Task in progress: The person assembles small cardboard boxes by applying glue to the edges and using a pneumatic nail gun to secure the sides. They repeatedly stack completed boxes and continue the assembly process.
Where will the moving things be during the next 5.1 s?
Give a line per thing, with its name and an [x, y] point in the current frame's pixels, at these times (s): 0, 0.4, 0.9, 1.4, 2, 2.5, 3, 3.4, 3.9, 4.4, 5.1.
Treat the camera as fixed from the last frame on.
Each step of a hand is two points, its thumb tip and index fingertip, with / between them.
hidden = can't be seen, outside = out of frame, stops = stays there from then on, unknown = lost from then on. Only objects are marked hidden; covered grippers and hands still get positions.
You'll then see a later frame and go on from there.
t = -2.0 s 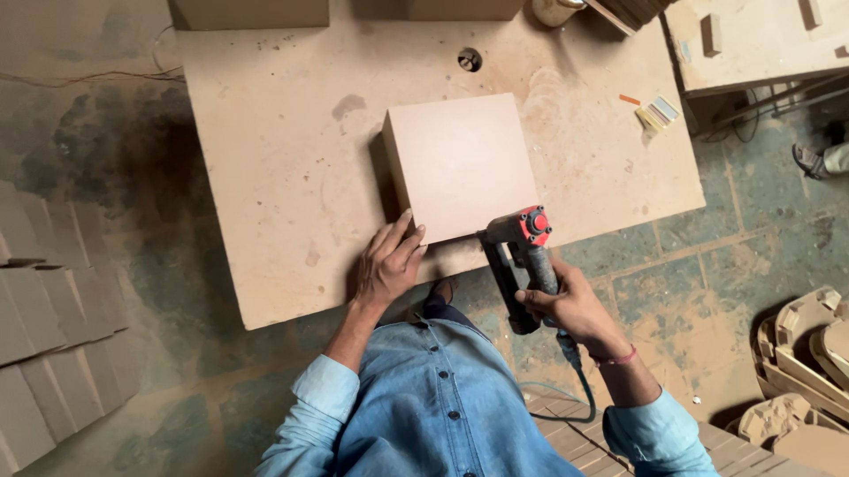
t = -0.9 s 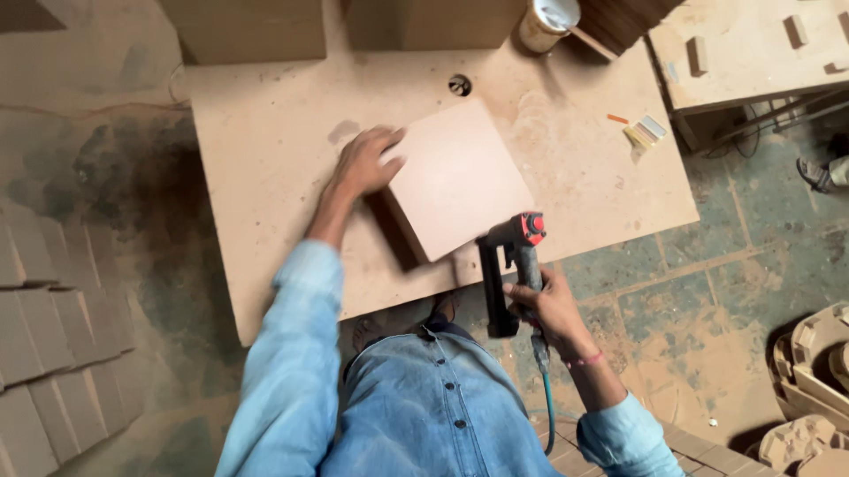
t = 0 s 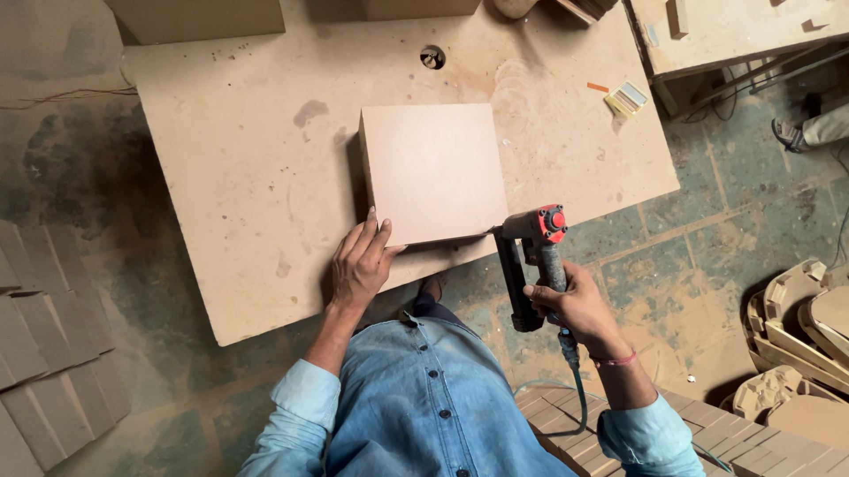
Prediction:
closed square MDF box: [431, 175] [429, 174] [427, 172] [424, 172] [428, 173] [439, 158] [430, 169] stops
pneumatic nail gun: [535, 256] [490, 260] [482, 262] [427, 265] [454, 278] [549, 224] [556, 233] [549, 232] [511, 245] [460, 262] [571, 201]
left hand: [400, 247]/[387, 220] [392, 248]/[387, 222] [394, 246]/[391, 222] [370, 258]/[394, 222] [389, 176]/[391, 149] [400, 222]/[390, 198] [413, 251]/[405, 237] [413, 252]/[405, 236] [414, 249]/[406, 233] [393, 265]/[410, 233] [391, 226]/[371, 196]
right hand: [527, 290]/[530, 276] [491, 297]/[492, 275] [486, 298]/[491, 285] [441, 300]/[444, 286] [458, 308]/[467, 301] [530, 248]/[536, 240] [546, 263]/[556, 261] [542, 269]/[541, 244] [513, 281]/[517, 267] [474, 296]/[477, 282] [566, 218]/[564, 204]

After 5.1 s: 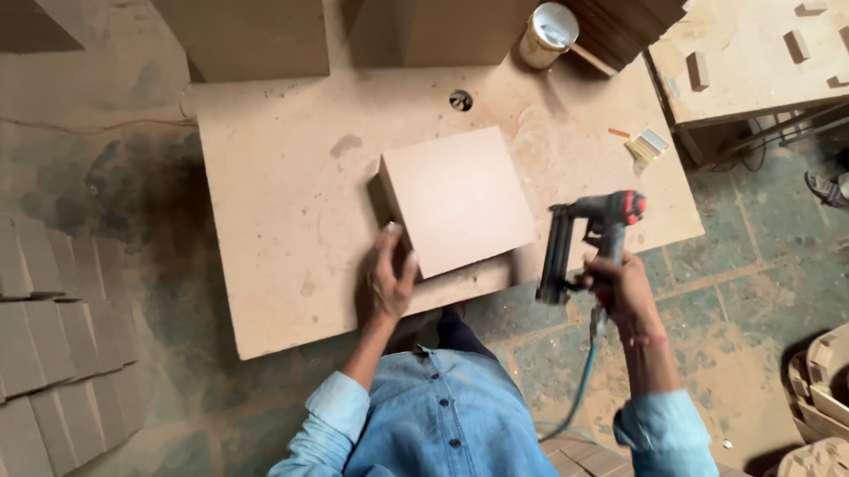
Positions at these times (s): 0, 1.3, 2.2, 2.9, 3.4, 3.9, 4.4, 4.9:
closed square MDF box: [456, 201] [421, 177] outside outside outside outside outside hidden
pneumatic nail gun: [590, 238] [589, 177] stops
open square MDF box frame: hidden outside outside outside outside outside [446, 128] [424, 215]
glue spreader stick: [584, 53] [584, 53] [584, 53] [584, 53] [584, 53] [584, 53] [584, 53] [560, 48]
left hand: [414, 255]/[396, 225] [376, 261]/[368, 239] outside outside outside [359, 201]/[349, 190] [438, 206]/[401, 182] [397, 250]/[380, 228]
right hand: [586, 256]/[584, 242] [530, 160]/[487, 160] outside outside outside outside [552, 166]/[541, 156] [562, 52]/[565, 56]

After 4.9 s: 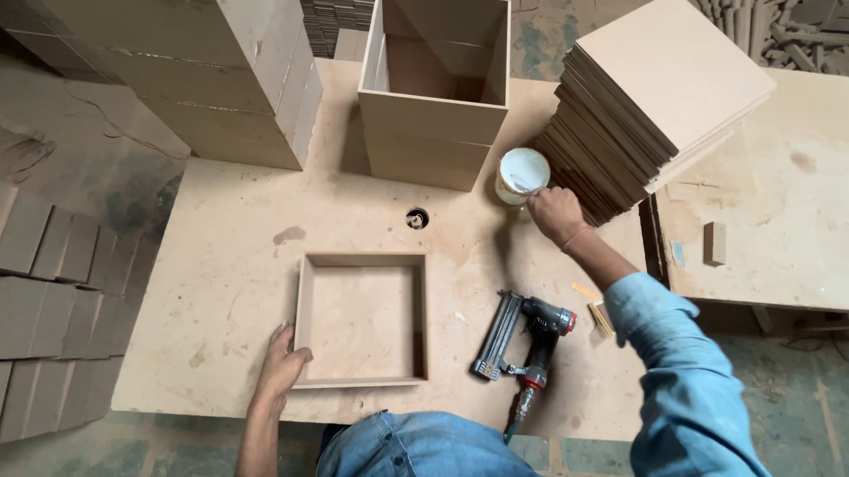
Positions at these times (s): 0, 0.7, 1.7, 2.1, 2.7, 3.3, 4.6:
open square MDF box frame: [362, 319] [362, 324] [339, 325] [335, 325] [350, 338] [354, 337] [316, 304]
glue spreader stick: [533, 195] [543, 208] [425, 343] [415, 346] [394, 430] [269, 446] [396, 329]
left hand: [309, 351]/[308, 322] [306, 351]/[299, 318] [270, 314]/[279, 281] [271, 311]/[279, 279] [288, 366]/[279, 323] [288, 350]/[288, 321] [224, 313]/[232, 290]
right hand: [534, 199]/[540, 203] [550, 216]/[545, 225] [450, 372]/[435, 343] [445, 366]/[426, 346] [400, 465]/[401, 438] outside/[299, 448] [424, 359]/[407, 326]

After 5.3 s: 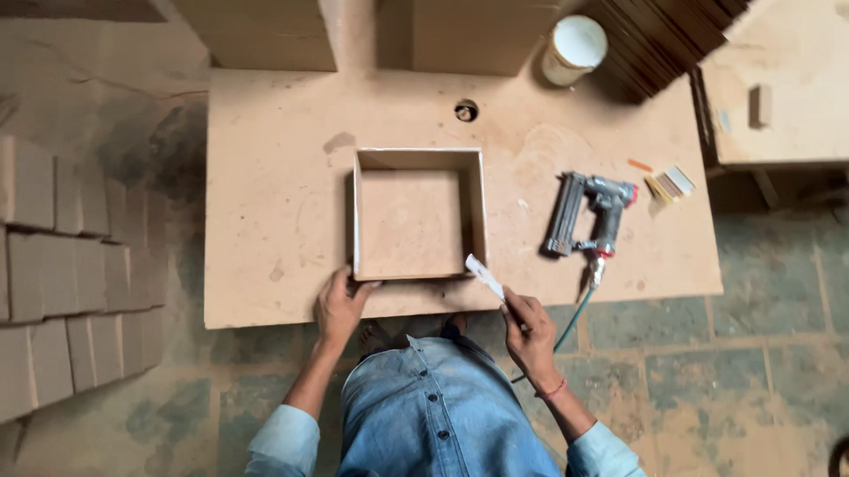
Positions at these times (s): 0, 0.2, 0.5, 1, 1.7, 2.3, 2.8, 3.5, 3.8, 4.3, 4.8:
open square MDF box frame: [419, 215] [433, 211] [438, 210] [437, 211] [416, 224] [413, 225] [425, 221] [435, 209] [433, 211] stops
glue spreader stick: [494, 285] [502, 280] [406, 314] [403, 307] [595, 47] [598, 74] stops
square MDF panel: outside outside outside outside outside outside [483, 157] [428, 209] stops
left hand: [376, 280]/[351, 262] [386, 291]/[372, 272] [376, 289]/[373, 271] [375, 287]/[372, 270] [359, 295]/[351, 262] [322, 286]/[312, 267] [443, 288]/[378, 218] [413, 276]/[369, 227] [413, 278]/[372, 232] [397, 279]/[375, 256] [391, 283]/[375, 258]
right hand: [505, 312]/[503, 292] [505, 309]/[511, 290] [441, 340]/[437, 315] [439, 331]/[431, 305] [590, 45]/[588, 51] outside [556, 184]/[563, 176] [490, 220]/[501, 201] [492, 225]/[505, 206] [504, 263]/[506, 252] [505, 265]/[503, 253]

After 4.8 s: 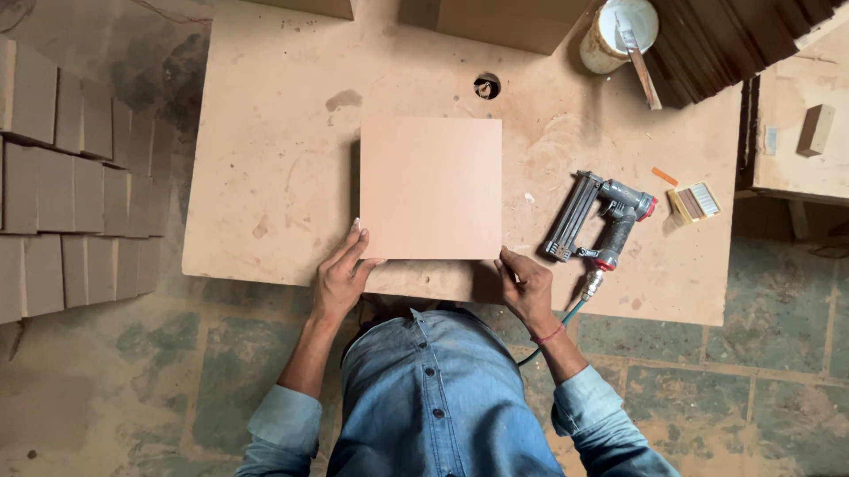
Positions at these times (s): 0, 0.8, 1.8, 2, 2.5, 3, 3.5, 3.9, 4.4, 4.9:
pneumatic nail gun: [600, 219] [599, 261] [519, 302] [489, 297] [462, 299] [423, 293] [448, 295] [572, 285] [615, 217] [558, 160]
open square MDF box frame: [431, 193] [438, 193] [448, 190] [450, 190] [458, 189] [463, 186] [455, 190] [439, 188] [397, 216] [407, 210]
square MDF panel: [431, 188] [435, 190] [437, 189] [437, 190] [441, 189] [441, 186] [435, 191] [436, 186] [406, 212] [410, 209]
left hand: [378, 260]/[365, 232] [384, 260]/[371, 231] [393, 259]/[380, 231] [386, 258]/[380, 231] [378, 256]/[382, 231] [378, 255]/[387, 231] [378, 259]/[380, 234] [499, 167]/[474, 118] [493, 190]/[486, 163] [497, 187]/[494, 166]
right hand: [499, 261]/[500, 248] [587, 270]/[591, 267] [510, 335]/[517, 318] [483, 332]/[488, 301] [459, 336]/[463, 307] [420, 331]/[425, 298] [442, 333]/[450, 317] [554, 315]/[560, 300] [616, 253]/[618, 238] [570, 184]/[560, 168]

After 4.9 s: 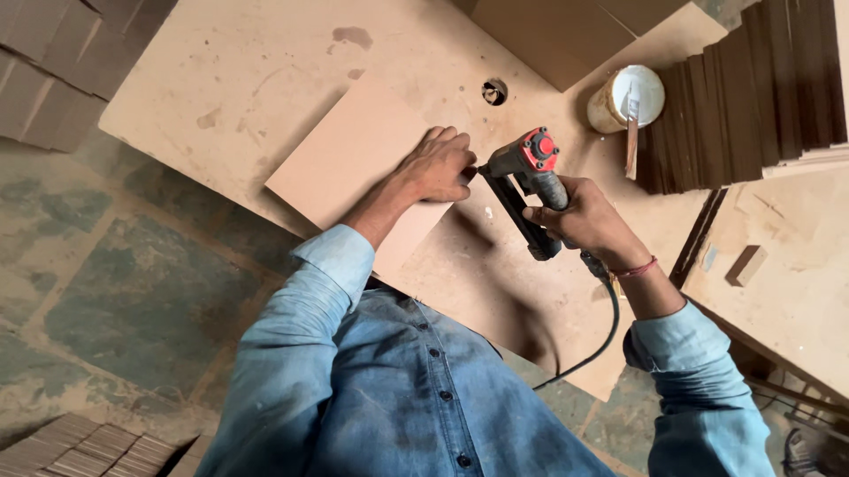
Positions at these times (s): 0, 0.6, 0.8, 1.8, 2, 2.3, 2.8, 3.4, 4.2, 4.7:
pneumatic nail gun: [525, 186] [515, 201] [505, 211] [461, 260] [463, 260] [461, 265] [504, 257] [484, 379] [439, 346] [530, 293]
open square MDF box frame: [370, 182] [373, 178] [375, 176] [376, 179] [376, 179] [376, 181] [389, 187] [444, 223] [388, 210] [406, 203]
square MDF panel: [370, 176] [374, 173] [376, 170] [378, 173] [377, 173] [378, 175] [393, 182] [449, 219] [392, 208] [410, 199]
left hand: [462, 191]/[468, 172] [453, 218]/[450, 171] [429, 233]/[426, 206] [400, 272]/[391, 242] [400, 273]/[393, 243] [402, 276]/[393, 244] [338, 234]/[318, 157] [465, 207]/[506, 161] [384, 149]/[350, 126] [440, 235]/[444, 204]
right hand: [527, 213]/[524, 195] [523, 230]/[520, 212] [515, 241]/[512, 225] [475, 291]/[478, 280] [475, 292]/[477, 279] [471, 297]/[471, 279] [494, 276]/[502, 282] [467, 380]/[468, 393] [425, 358]/[436, 357] [514, 307]/[523, 294]

